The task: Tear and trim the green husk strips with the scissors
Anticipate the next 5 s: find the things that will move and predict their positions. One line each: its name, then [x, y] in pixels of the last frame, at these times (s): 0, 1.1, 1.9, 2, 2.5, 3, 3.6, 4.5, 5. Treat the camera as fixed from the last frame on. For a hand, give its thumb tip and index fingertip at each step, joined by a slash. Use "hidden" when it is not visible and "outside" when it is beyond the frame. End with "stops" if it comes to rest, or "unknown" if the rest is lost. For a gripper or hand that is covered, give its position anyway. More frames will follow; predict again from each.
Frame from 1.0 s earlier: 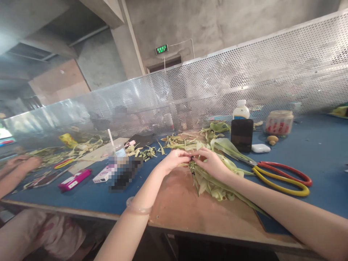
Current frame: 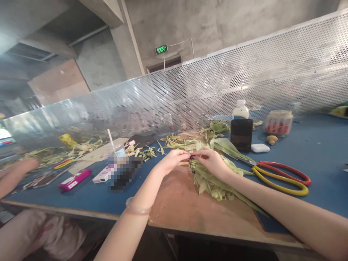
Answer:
small knotted green husk strip bundle: [192, 162] [192, 162] [193, 162] [193, 162] [192, 161] [192, 162] [192, 163] [191, 168] [192, 173]
left hand: [190, 157]/[193, 158] [189, 156]/[189, 157] [191, 159]/[192, 156] [191, 159]/[191, 157] [189, 158]/[189, 157] [186, 156]/[187, 155] [190, 158]/[190, 157] [191, 156]/[191, 153] [194, 164]/[192, 156]
right hand: [195, 157]/[192, 155] [196, 157]/[193, 157] [196, 157]/[195, 158] [196, 157]/[194, 158] [196, 157]/[194, 159] [196, 158]/[195, 160] [195, 159]/[193, 160] [193, 162]/[192, 163] [192, 164]/[191, 164]

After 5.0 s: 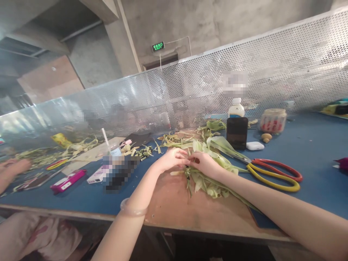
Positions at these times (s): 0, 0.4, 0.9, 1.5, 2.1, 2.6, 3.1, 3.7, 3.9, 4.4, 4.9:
left hand: [190, 163]/[188, 155] [185, 168]/[184, 165] [184, 171]/[180, 166] [182, 174]/[184, 173] [183, 178]/[183, 176] [182, 177]/[184, 175] [181, 175]/[184, 174] stops
right hand: [188, 163]/[188, 163] [194, 164]/[185, 166] [188, 166]/[182, 170] [186, 167]/[182, 168] [186, 172]/[183, 174] [187, 170]/[185, 171] [186, 169]/[184, 171] [188, 169]/[186, 171] [189, 169]/[185, 173] stops

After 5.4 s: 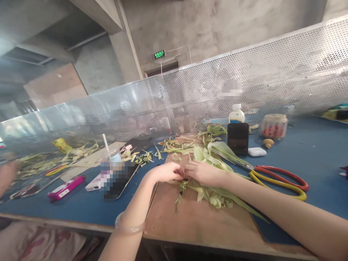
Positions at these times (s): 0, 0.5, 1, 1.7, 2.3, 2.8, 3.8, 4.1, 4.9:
small knotted green husk strip bundle: [183, 185] [184, 175] [184, 165] [184, 163] [184, 156] [189, 153] [189, 150] [189, 149] [188, 153]
left hand: [182, 180]/[183, 180] [185, 168]/[184, 169] [182, 160]/[182, 162] [179, 159]/[180, 159] [180, 153]/[181, 152] [186, 151]/[178, 142] [191, 153]/[194, 151] [191, 153]/[192, 151] [185, 150]/[186, 152]
right hand: [190, 177]/[188, 179] [191, 167]/[189, 167] [192, 162]/[192, 161] [195, 162]/[193, 162] [194, 151]/[193, 153] [192, 148]/[191, 153] [193, 148]/[190, 150] [194, 146]/[190, 150] [194, 151]/[197, 160]

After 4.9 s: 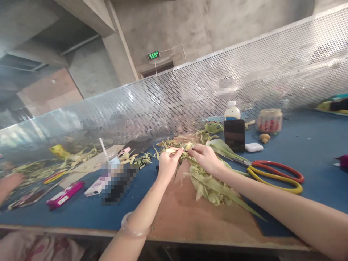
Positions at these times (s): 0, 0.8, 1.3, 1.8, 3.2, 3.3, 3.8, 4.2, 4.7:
small knotted green husk strip bundle: [185, 152] [192, 160] [189, 162] [189, 164] [184, 166] [184, 167] [186, 169] [188, 172] [187, 169]
left hand: [182, 150]/[184, 152] [191, 160]/[191, 158] [187, 162]/[189, 158] [186, 161]/[190, 160] [184, 159]/[184, 158] [183, 160]/[184, 160] [185, 163]/[186, 163] [187, 169]/[191, 166] [187, 162]/[187, 163]
right hand: [191, 150]/[195, 159] [194, 153]/[197, 159] [191, 156]/[194, 162] [190, 157]/[193, 162] [190, 161]/[185, 163] [189, 162]/[185, 164] [189, 163]/[187, 165] [189, 163]/[189, 165] [188, 159]/[188, 161]

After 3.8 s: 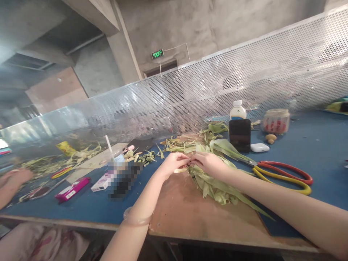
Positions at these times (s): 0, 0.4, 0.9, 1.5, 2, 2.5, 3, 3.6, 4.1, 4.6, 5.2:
small knotted green husk strip bundle: [190, 167] [192, 170] [191, 167] [191, 167] [192, 167] [191, 167] [191, 166] [194, 162] stops
left hand: [190, 161]/[191, 161] [192, 167]/[196, 164] [192, 160]/[192, 161] [191, 160]/[190, 161] [192, 161]/[190, 161] [191, 159]/[190, 161] [192, 159]/[189, 160] [193, 159]/[196, 155] [191, 159]/[194, 158] stops

